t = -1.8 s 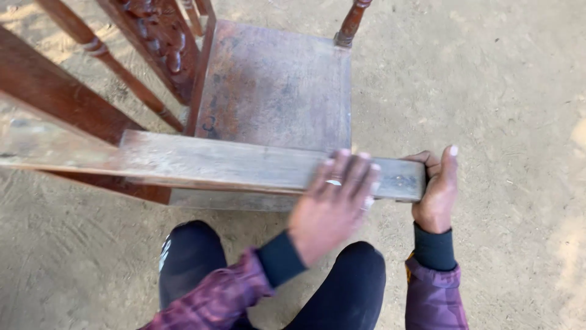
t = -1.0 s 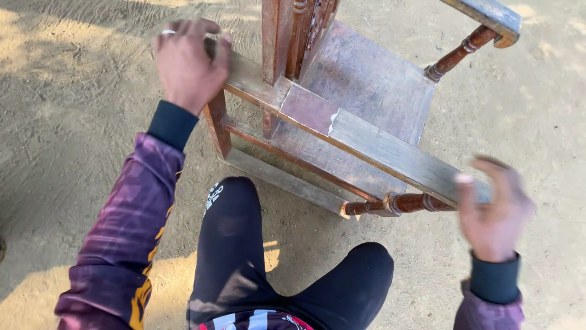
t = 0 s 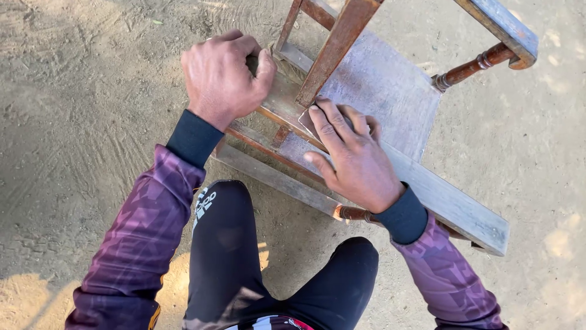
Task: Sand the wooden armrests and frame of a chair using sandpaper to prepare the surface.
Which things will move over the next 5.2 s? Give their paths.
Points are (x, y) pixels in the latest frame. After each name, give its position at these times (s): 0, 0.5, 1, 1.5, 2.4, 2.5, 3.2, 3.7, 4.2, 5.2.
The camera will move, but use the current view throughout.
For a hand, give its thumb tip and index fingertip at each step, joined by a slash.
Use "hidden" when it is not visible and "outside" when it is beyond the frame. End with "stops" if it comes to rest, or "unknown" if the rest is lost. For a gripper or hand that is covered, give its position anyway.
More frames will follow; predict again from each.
folded reddish-brown sandpaper: (318, 124) (316, 126) (317, 125) (313, 124) (313, 126) (319, 130) (333, 133) (331, 125) (320, 120) (319, 140)
right hand: (307, 154)/(314, 111) (328, 145)/(311, 115) (338, 152)/(314, 125) (335, 146)/(312, 116) (340, 148)/(312, 119) (342, 155)/(315, 126) (351, 151)/(328, 125) (354, 150)/(330, 119) (341, 143)/(318, 114) (338, 162)/(316, 138)

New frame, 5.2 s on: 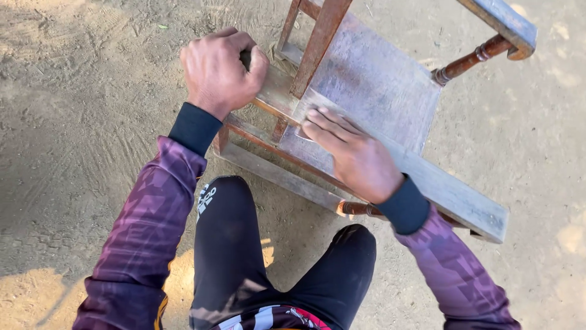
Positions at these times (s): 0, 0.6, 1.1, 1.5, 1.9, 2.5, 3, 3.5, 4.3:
folded reddish-brown sandpaper: (314, 128) (310, 119) (333, 127) (320, 109) (319, 112) (315, 111) (348, 142) (382, 165) (313, 116)
left hand: (254, 50)/(249, 53) (256, 47)/(250, 57) (254, 48)/(251, 54) (255, 49)/(250, 54) (255, 52)/(248, 57) (253, 49)/(248, 58) (254, 50)/(248, 53) (255, 44)/(249, 50) (248, 40)/(243, 50)
right hand: (329, 147)/(308, 123) (330, 144)/(305, 114) (349, 149)/(327, 123) (332, 128)/(311, 100) (326, 130)/(310, 104) (327, 133)/(306, 102) (355, 165)/(341, 137) (384, 188)/(372, 155) (319, 146)/(307, 107)

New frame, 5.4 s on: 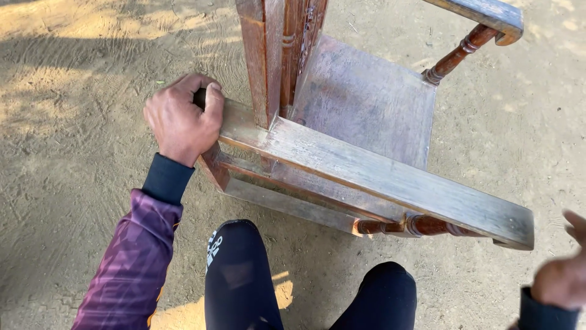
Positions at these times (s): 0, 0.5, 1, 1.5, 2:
folded reddish-brown sandpaper: hidden hidden hidden (562, 204) (574, 211)
left hand: (207, 90)/(214, 97) (215, 84)/(217, 95) (211, 83)/(209, 86) (402, 253)/(408, 210) (369, 207)/(342, 149)

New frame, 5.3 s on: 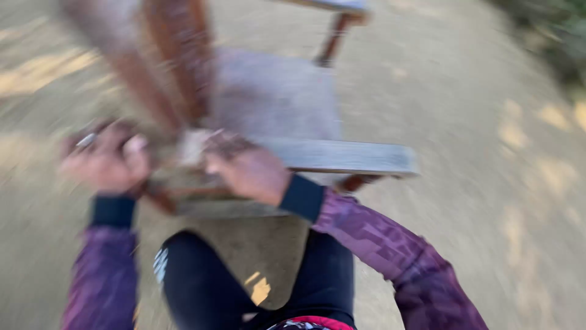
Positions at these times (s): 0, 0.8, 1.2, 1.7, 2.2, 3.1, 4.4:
folded reddish-brown sandpaper: hidden (199, 152) (214, 154) (194, 147) (215, 161) (198, 156) (196, 156)
left hand: (138, 141)/(132, 139) (137, 139)/(130, 141) (124, 135)/(129, 137) (128, 134)/(132, 138) (127, 136)/(131, 140) (127, 136)/(132, 141) (132, 143)/(129, 145)
right hand: (209, 174)/(204, 157) (203, 167)/(189, 154) (210, 169)/(201, 156) (196, 166)/(186, 148) (207, 175)/(199, 157) (193, 176)/(185, 153) (192, 169)/(179, 152)

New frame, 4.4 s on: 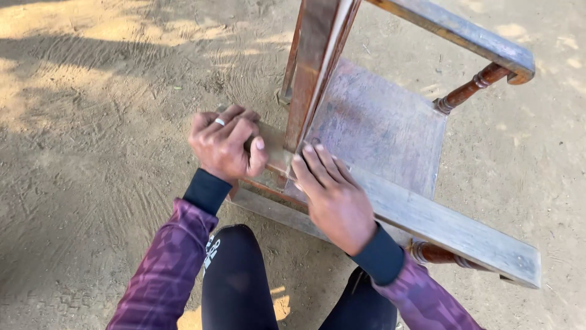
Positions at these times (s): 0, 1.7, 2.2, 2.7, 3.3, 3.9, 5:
folded reddish-brown sandpaper: (311, 166) (301, 161) (303, 163) (301, 165) (299, 168) (293, 168) (293, 159)
right hand: (301, 176)/(296, 154) (279, 185)/(279, 167) (284, 171)/(280, 166) (291, 188)/(282, 165) (296, 180)/(286, 171) (300, 179)/(288, 160) (295, 165)/(289, 155)

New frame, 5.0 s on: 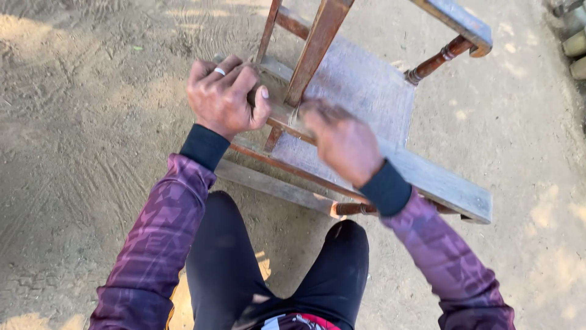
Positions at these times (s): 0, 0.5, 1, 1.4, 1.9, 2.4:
folded reddish-brown sandpaper: (309, 117) (310, 113) (309, 117) (309, 121) (391, 128) (456, 161)
left hand: (261, 81)/(254, 83) (262, 82)/(254, 81) (264, 90)/(251, 86) (267, 89)/(252, 88) (268, 88)/(254, 89) (278, 85)/(278, 83)
right hand: (311, 123)/(305, 114) (313, 124)/(305, 115) (316, 122)/(301, 113) (314, 126)/(303, 118) (407, 130)/(392, 118) (480, 162)/(462, 167)

